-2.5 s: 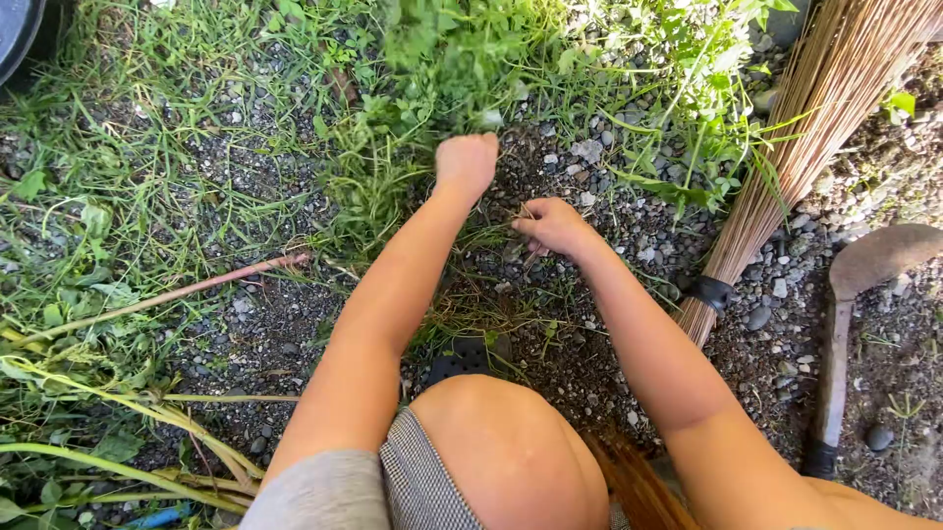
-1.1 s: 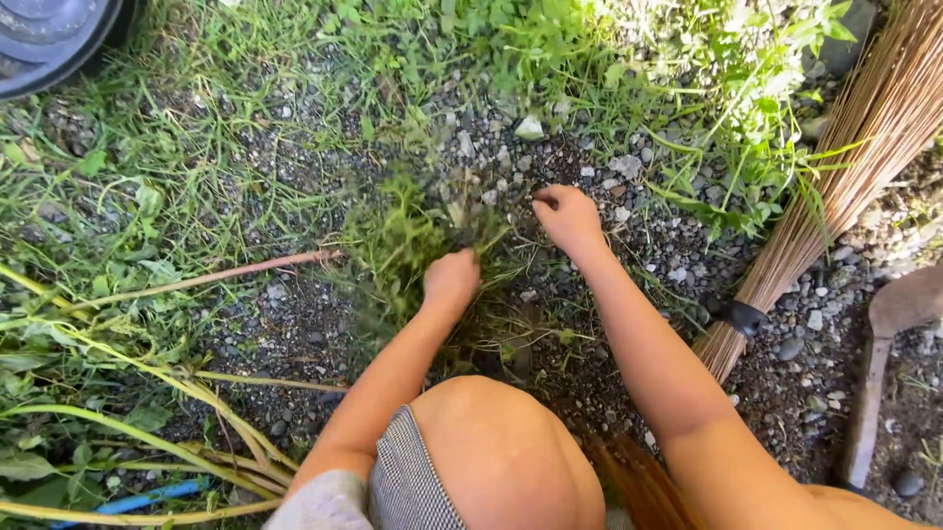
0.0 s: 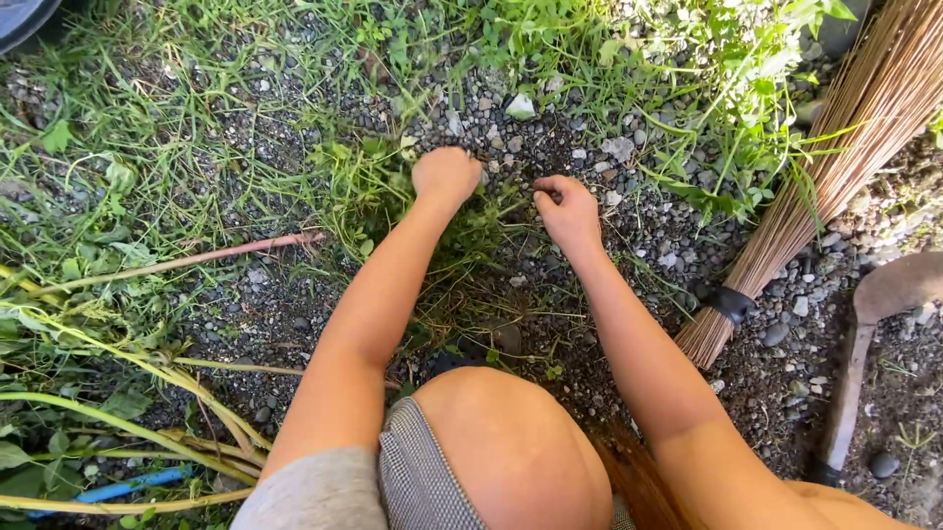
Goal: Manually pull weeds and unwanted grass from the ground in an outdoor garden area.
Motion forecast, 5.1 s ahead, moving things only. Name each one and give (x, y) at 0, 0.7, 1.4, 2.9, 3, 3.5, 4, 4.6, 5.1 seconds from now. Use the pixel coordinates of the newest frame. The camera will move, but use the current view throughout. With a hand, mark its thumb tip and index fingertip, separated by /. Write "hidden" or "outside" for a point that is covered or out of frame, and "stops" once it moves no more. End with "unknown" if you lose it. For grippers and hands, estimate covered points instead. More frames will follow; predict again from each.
bunch of green weeds: (420, 221) (400, 271) (449, 286) (449, 286) (449, 286) (415, 292) (462, 285) (412, 308) (412, 308)
left hand: (471, 162)/(456, 173) (495, 286)/(488, 297) (411, 125)/(399, 122) (367, 137)/(349, 107) (364, 136)/(348, 125) (450, 258)/(450, 259) (549, 314)/(542, 305) (402, 145)/(398, 150) (421, 154)/(410, 131)
right hand: (539, 193)/(539, 184) (418, 217)/(425, 205) (503, 194)/(502, 185) (386, 110)/(393, 101) (377, 116)/(385, 111) (450, 247)/(453, 245) (545, 297)/(544, 290) (478, 248)/(471, 226) (489, 249)/(484, 231)

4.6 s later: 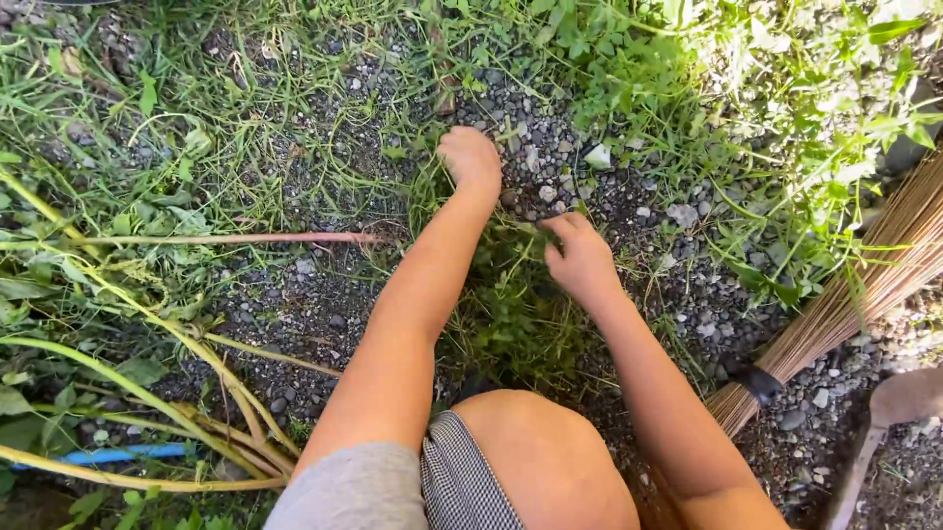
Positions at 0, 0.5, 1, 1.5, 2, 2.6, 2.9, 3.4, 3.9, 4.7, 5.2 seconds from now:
bunch of green weeds: (513, 309) (513, 309) (513, 309) (513, 309) (513, 309) (513, 309) (513, 309) (513, 309) (489, 295) (580, 433) (574, 384)
left hand: (475, 134)/(469, 138) (496, 146)/(491, 121) (468, 184)/(467, 187) (463, 173)/(430, 154) (459, 185)/(448, 185) (469, 173)/(466, 171) (461, 170)/(458, 167) (429, 119)/(427, 126) (477, 244)/(475, 243) (592, 404)/(589, 383) (569, 253)/(543, 233)
right hand: (549, 247)/(546, 224) (553, 251)/(550, 232) (529, 211)/(521, 191) (485, 246)/(469, 213) (487, 244)/(476, 212) (494, 244)/(494, 225) (488, 242)/(485, 215) (472, 196)/(466, 165) (509, 272)/(493, 245) (643, 423)/(626, 407) (598, 295)/(616, 249)

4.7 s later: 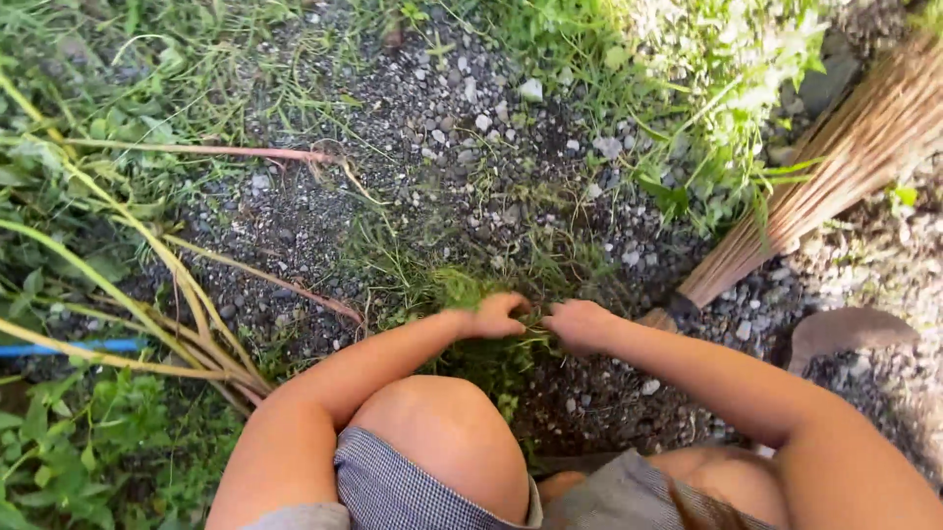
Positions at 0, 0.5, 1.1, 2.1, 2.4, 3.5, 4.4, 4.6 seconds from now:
bunch of green weeds: (494, 327) (493, 285) (491, 303) (492, 316) stops
left hand: (522, 326)/(524, 311) (509, 186)/(488, 169) (524, 276)/(508, 275) (506, 239)/(510, 231) (498, 237)/(505, 227) (535, 189)/(534, 188) (509, 166)/(500, 144) (512, 183)/(509, 182)
right hand: (566, 341)/(553, 329) (527, 216)/(542, 173) (551, 293)/(542, 282) (528, 202)/(528, 169) (530, 192)/(522, 177) (576, 191)/(580, 182) (565, 165)/(571, 160) (587, 152)/(594, 150)

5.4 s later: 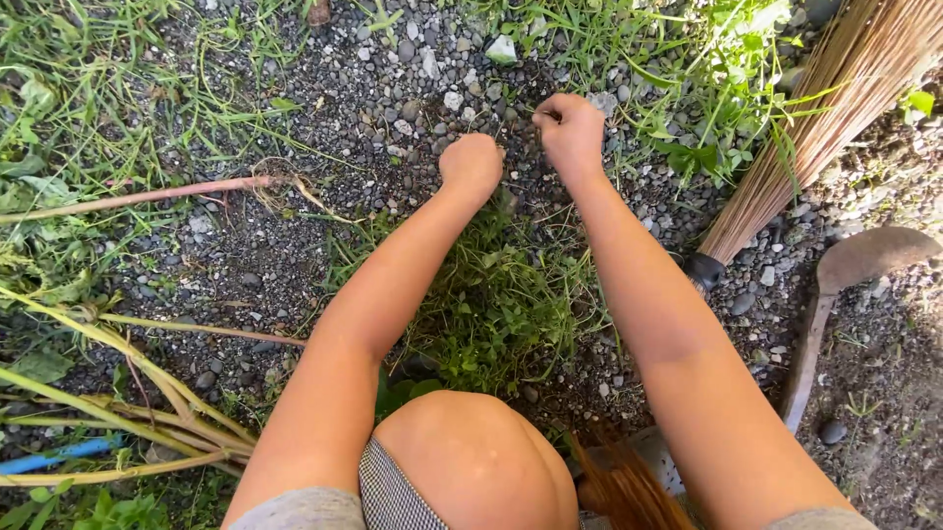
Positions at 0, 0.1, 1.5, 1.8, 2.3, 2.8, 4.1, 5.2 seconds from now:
bunch of green weeds: (494, 302) (494, 302) (494, 302) (494, 302) (494, 302) (504, 339) (516, 333) (516, 333)
left hand: (500, 154)/(483, 158) (484, 164)/(478, 162) (471, 194)/(465, 195) (487, 177)/(494, 164) (515, 195)/(519, 198) (539, 345)/(549, 337) (572, 250)/(580, 227) (569, 212)/(554, 206)
right hand: (534, 125)/(533, 119) (522, 152)/(521, 141) (509, 151)/(510, 141) (565, 147)/(566, 138) (552, 292)/(545, 266) (541, 189)/(551, 171) (583, 174)/(581, 167) (569, 248)/(570, 241)

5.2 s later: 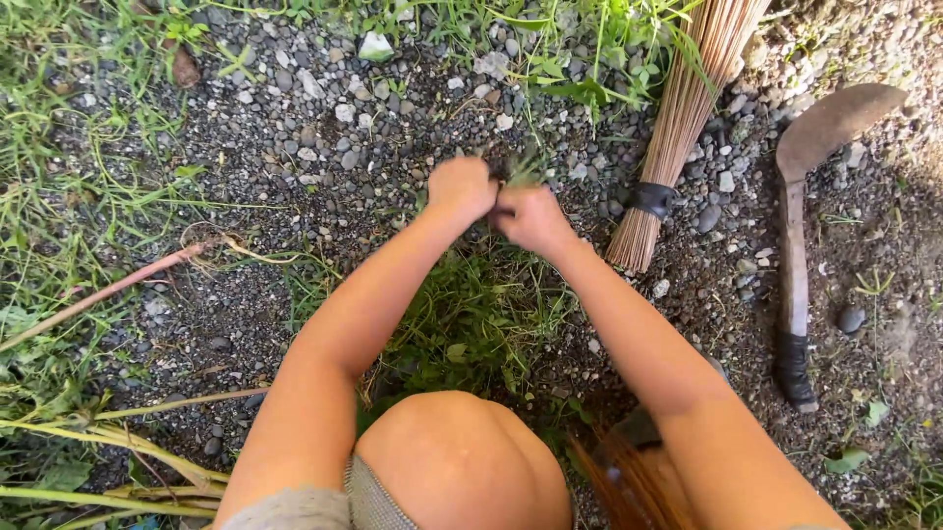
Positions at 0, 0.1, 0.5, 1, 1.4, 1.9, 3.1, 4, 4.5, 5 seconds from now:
bunch of green weeds: (464, 317) (464, 317) (476, 323) (482, 315) (482, 315) (477, 322) (477, 320) (496, 317) (476, 319) (494, 316)
left hand: (489, 183)/(475, 182) (481, 234)/(474, 237) (487, 263)/(478, 266) (437, 231)/(437, 232) (438, 265)/(437, 262) (426, 194)/(423, 182) (438, 222)/(437, 216) (467, 278)/(465, 277) (350, 291)/(366, 290) (398, 289)/(395, 290)
right hand: (495, 220)/(494, 213) (517, 268)/(516, 267) (531, 271)/(526, 268) (484, 195)/(476, 181) (451, 198)/(446, 193) (555, 333)/(550, 330) (473, 210)/(472, 202) (380, 259)/(380, 247) (376, 265)/(387, 250) (456, 268)/(462, 263)

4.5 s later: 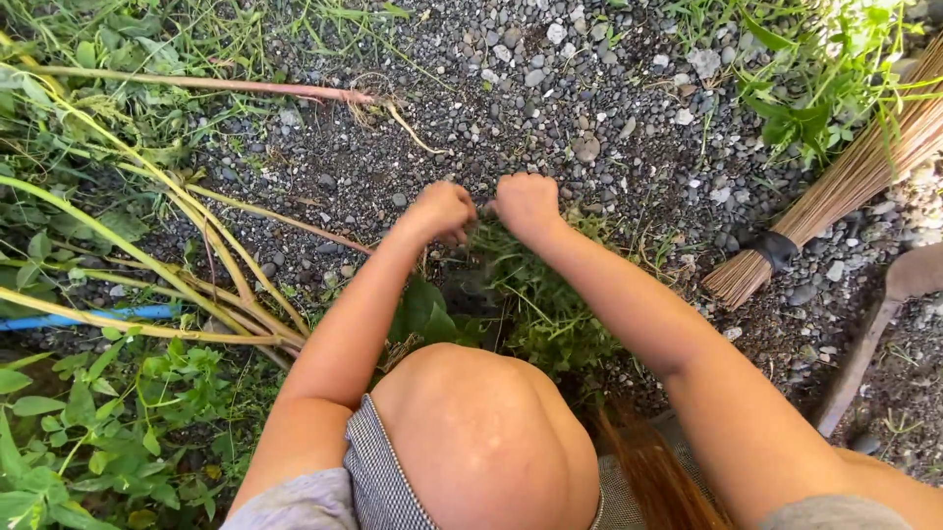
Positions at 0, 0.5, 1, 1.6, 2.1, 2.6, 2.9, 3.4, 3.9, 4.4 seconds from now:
bunch of green weeds: (557, 294) (577, 300) (587, 307) (583, 315) (609, 328) (636, 341) (644, 332) (620, 348) stops
left hand: (468, 212)/(475, 219) (495, 235)/(488, 235) (547, 255)/(537, 258) (535, 272)/(528, 265) (550, 227)/(526, 214) (544, 239)/(530, 234) (570, 291)/(550, 287) (565, 304)/(564, 295) (523, 261)/(511, 250) (522, 187)/(525, 189)
right hand: (495, 202)/(510, 195) (562, 242)/(568, 241) (568, 221)/(575, 206) (541, 223)/(543, 221) (607, 284)/(606, 278) (606, 291)/(608, 280) (629, 257)/(623, 239) (542, 213)/(543, 212) (616, 187)/(621, 181) (554, 235)/(567, 229)

